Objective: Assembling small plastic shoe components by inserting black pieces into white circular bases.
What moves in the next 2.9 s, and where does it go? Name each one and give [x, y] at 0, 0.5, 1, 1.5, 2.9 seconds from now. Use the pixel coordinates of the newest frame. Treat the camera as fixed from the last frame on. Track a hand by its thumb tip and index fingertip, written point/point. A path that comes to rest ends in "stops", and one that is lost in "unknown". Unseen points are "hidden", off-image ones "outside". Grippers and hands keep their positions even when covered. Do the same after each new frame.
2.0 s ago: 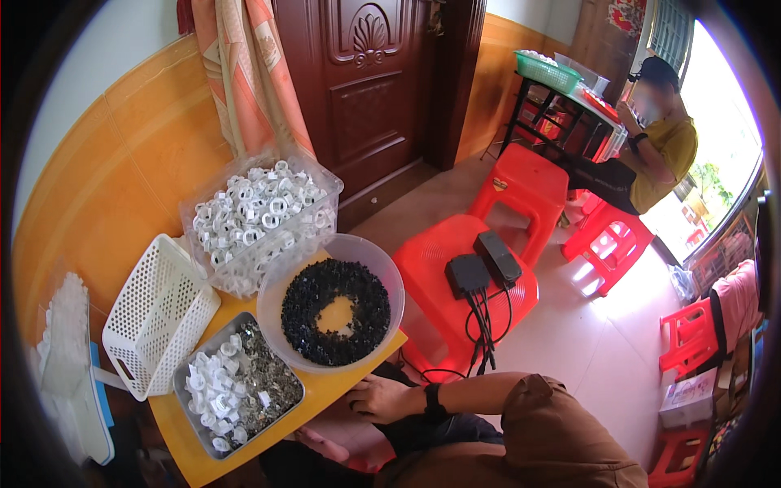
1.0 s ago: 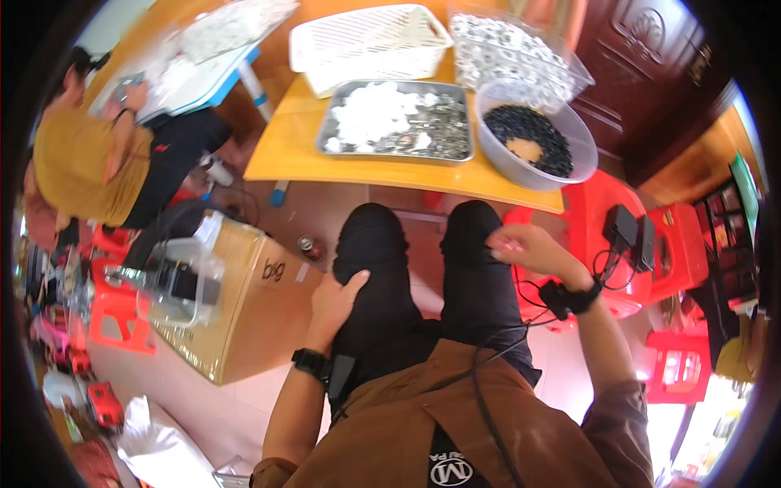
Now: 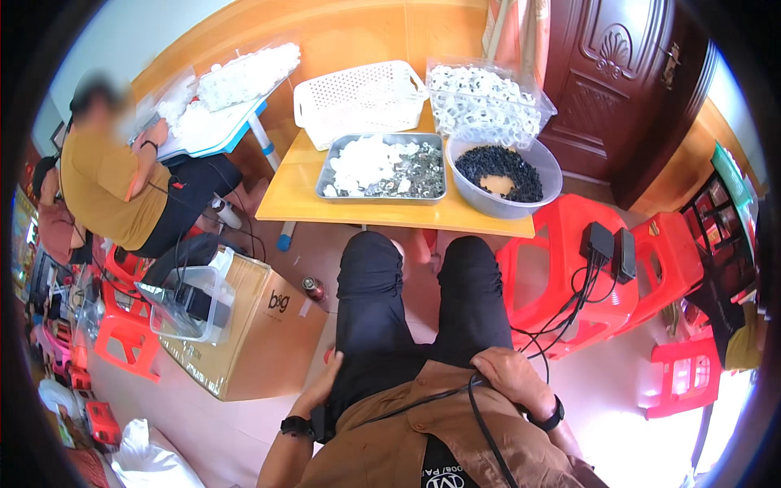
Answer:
left hand: [335, 354]/[347, 358] [347, 336]/[351, 336] [245, 330]/[252, 330] [247, 351]/[253, 351] [266, 349]/[270, 351]
right hand: [479, 363]/[480, 362] [527, 334]/[521, 323] [656, 343]/[648, 301] [654, 391]/[655, 347] [621, 281]/[616, 241]

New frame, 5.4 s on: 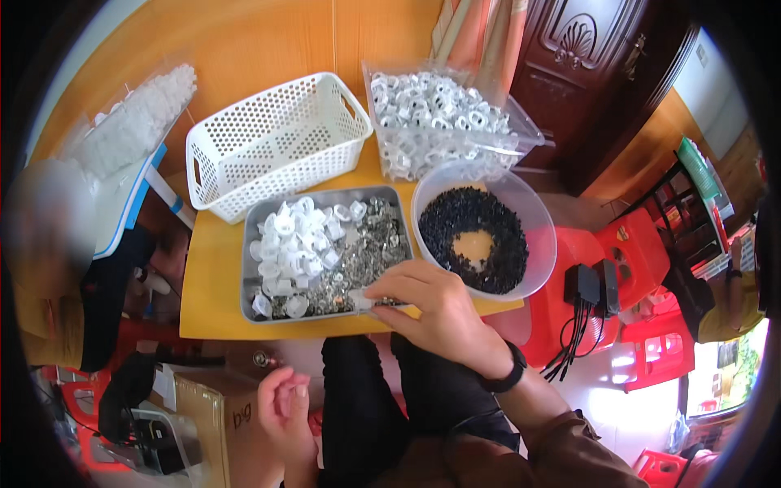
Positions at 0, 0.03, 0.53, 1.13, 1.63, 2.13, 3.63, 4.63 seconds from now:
white circular plastic base: [361, 299] [363, 318] [384, 390] [339, 398] [330, 403] [326, 396] [360, 414] [362, 433]
small metal clip: hidden hidden hidden hidden hidden [363, 269] [378, 413] [387, 435]
left hand: [302, 388]/[288, 371] [305, 390]/[288, 371] [303, 390]/[368, 347] [331, 410]/[334, 384] [320, 414]/[322, 391] [317, 407]/[315, 379] [343, 424]/[354, 394] [332, 425]/[363, 414]
right hand: [382, 311]/[376, 299] [383, 325]/[377, 310] [402, 399]/[395, 389] [401, 360]/[402, 344] [354, 266]/[350, 264] [359, 271]/[348, 265] [392, 411]/[395, 402] [404, 447]/[408, 439]

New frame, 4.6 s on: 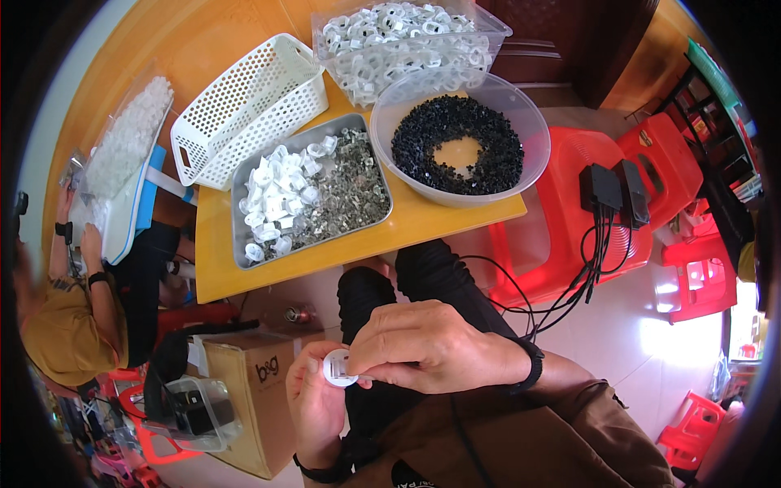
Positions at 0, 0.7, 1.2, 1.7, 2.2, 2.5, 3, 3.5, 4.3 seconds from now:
white circular plastic base: [339, 367] [353, 369] [354, 365] [353, 350] [351, 345] [333, 342] [354, 355] stops
small metal clip: [343, 365] hidden hidden hidden [353, 346] [360, 340] [353, 354] hidden hidden
left hand: [302, 358]/[340, 347] [323, 357]/[358, 351] [339, 362]/[363, 345] [338, 354]/[356, 335] [339, 353]/[352, 331] [324, 354]/[326, 326] [341, 358]/[349, 332] [353, 371]/[342, 335] [362, 365]/[347, 328]
right hand: [368, 380]/[364, 369] [380, 379]/[366, 366] [371, 369]/[361, 367] [366, 355]/[365, 358] [368, 346]/[367, 347] [378, 334]/[378, 339] [364, 346]/[369, 350] [370, 347]/[371, 347] [376, 367]/[375, 357]

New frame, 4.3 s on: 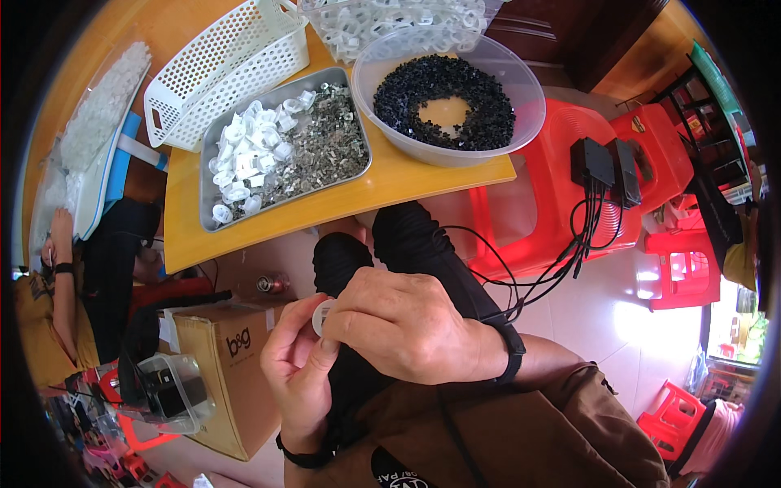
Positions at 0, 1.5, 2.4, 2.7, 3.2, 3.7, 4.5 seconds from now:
left hand: [334, 337]/[318, 295] [330, 331]/[319, 305] [314, 326]/[309, 299] [316, 323]/[316, 297] [328, 324]/[329, 304] [300, 319]/[316, 294] [320, 330]/[306, 297]
right hand: [350, 339]/[348, 327] [336, 327]/[336, 309] [334, 324]/[321, 308] [338, 324]/[331, 314] [340, 322]/[333, 312] [339, 318]/[335, 306] [342, 312]/[338, 298]

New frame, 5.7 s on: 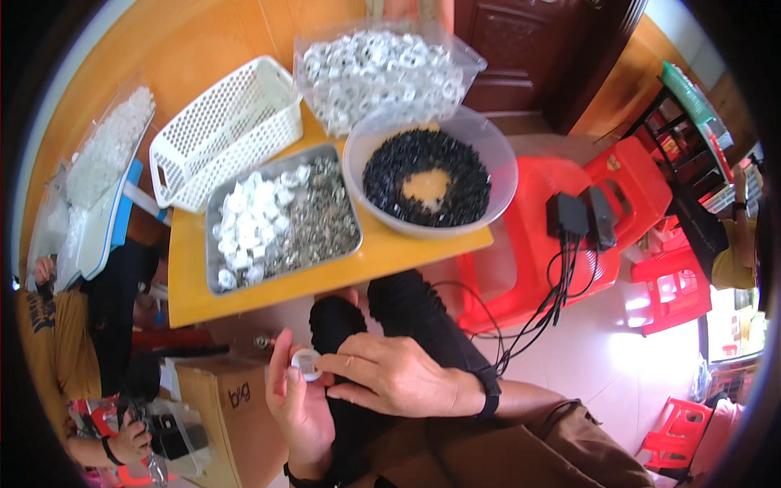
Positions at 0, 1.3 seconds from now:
white circular plastic base: [306, 365] [311, 380]
small metal clip: [306, 364] [312, 381]
left hand: [292, 370]/[288, 333] [303, 396]/[291, 344]
right hand: [335, 390]/[318, 361] [437, 196]/[428, 186]

